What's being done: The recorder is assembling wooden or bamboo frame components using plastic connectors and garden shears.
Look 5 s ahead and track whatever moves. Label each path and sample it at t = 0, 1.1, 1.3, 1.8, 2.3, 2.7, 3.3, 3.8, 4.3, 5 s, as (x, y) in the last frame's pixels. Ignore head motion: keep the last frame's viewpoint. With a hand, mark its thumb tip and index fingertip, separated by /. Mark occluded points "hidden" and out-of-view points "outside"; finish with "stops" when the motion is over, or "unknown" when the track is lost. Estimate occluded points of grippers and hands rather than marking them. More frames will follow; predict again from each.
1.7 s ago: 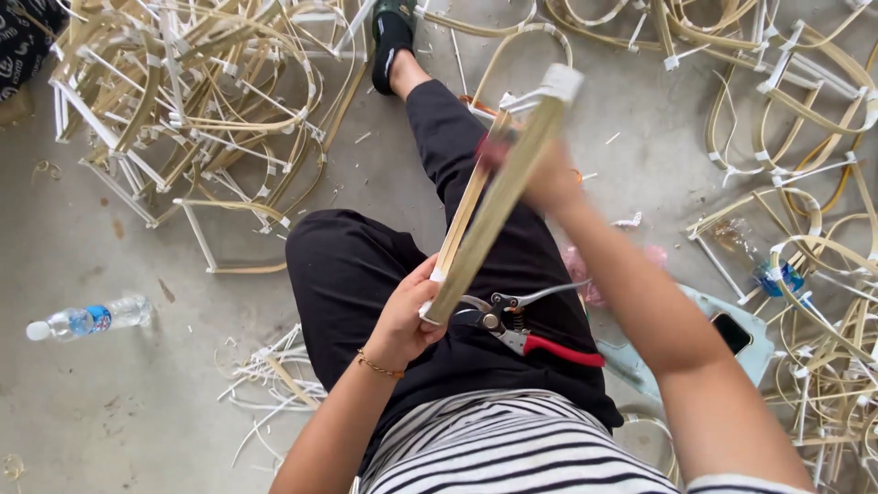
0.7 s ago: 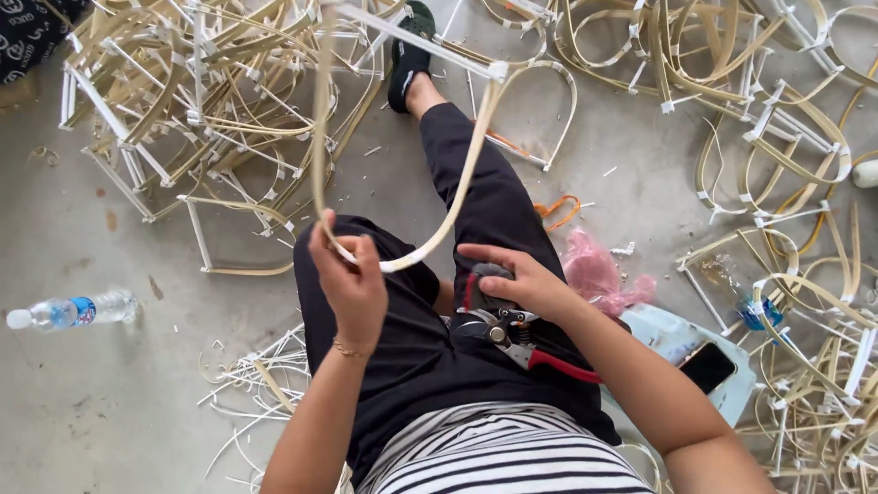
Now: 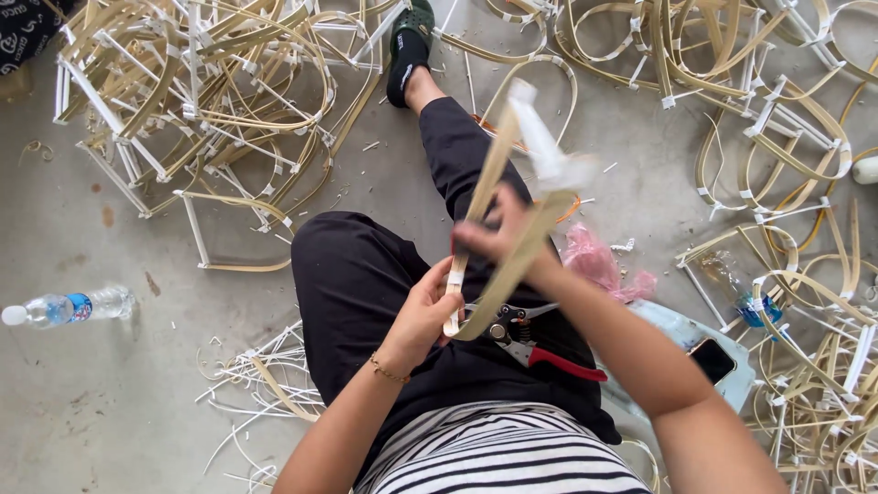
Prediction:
U-shaped bamboo frame with white crossbar: (508, 220) (476, 265) (485, 288) (478, 274) (493, 279) (409, 219) (487, 236) (476, 285) (369, 216) hidden
small dark grey and red sanding pad: (469, 240) (467, 233) (486, 215) (469, 234) (471, 220) (589, 242) hidden hidden hidden hidden
left hand: (459, 291)/(464, 259) (447, 278)/(457, 264) (452, 294)/(464, 269) (455, 286)/(466, 261) (463, 280)/(470, 251) (401, 246)/(401, 226) (406, 267)/(400, 247) (397, 244)/(389, 208) (304, 199)/(314, 190) (338, 229)/(326, 217)
right hand: (464, 227)/(484, 193) (456, 241)/(475, 233) (470, 222)/(481, 218) (461, 224)/(471, 217) (456, 222)/(460, 208) (586, 231)/(596, 224) (547, 238)/(533, 222) (528, 283)/(519, 274) (542, 271)/(524, 227) (524, 177)/(531, 165)

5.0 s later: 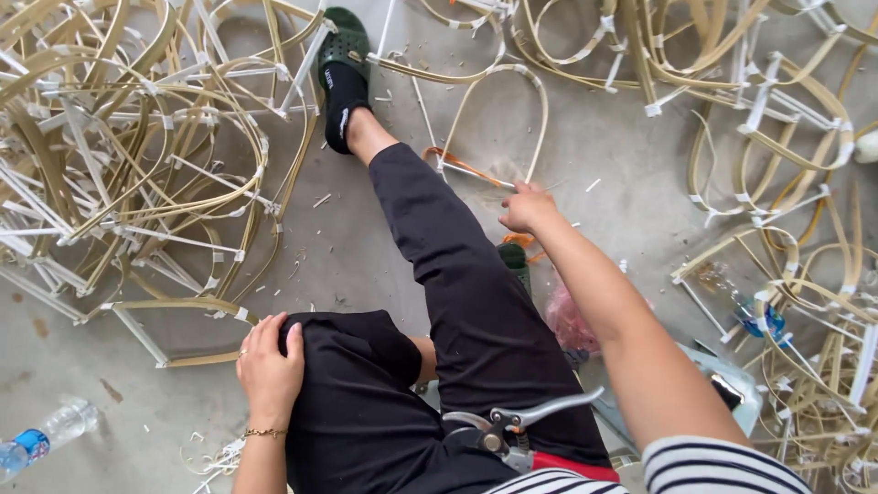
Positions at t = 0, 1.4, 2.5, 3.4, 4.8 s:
U-shaped bamboo frame with white crossbar: (494, 130) (461, 285) (502, 359) (442, 343) (383, 457)
left hand: (295, 328)/(281, 314) (335, 399)/(325, 371) outside (358, 403)/(366, 372) outside
right hand: (496, 220)/(502, 202) (534, 461)/(515, 408) (510, 384)/(497, 345) outside (468, 453)/(488, 482)

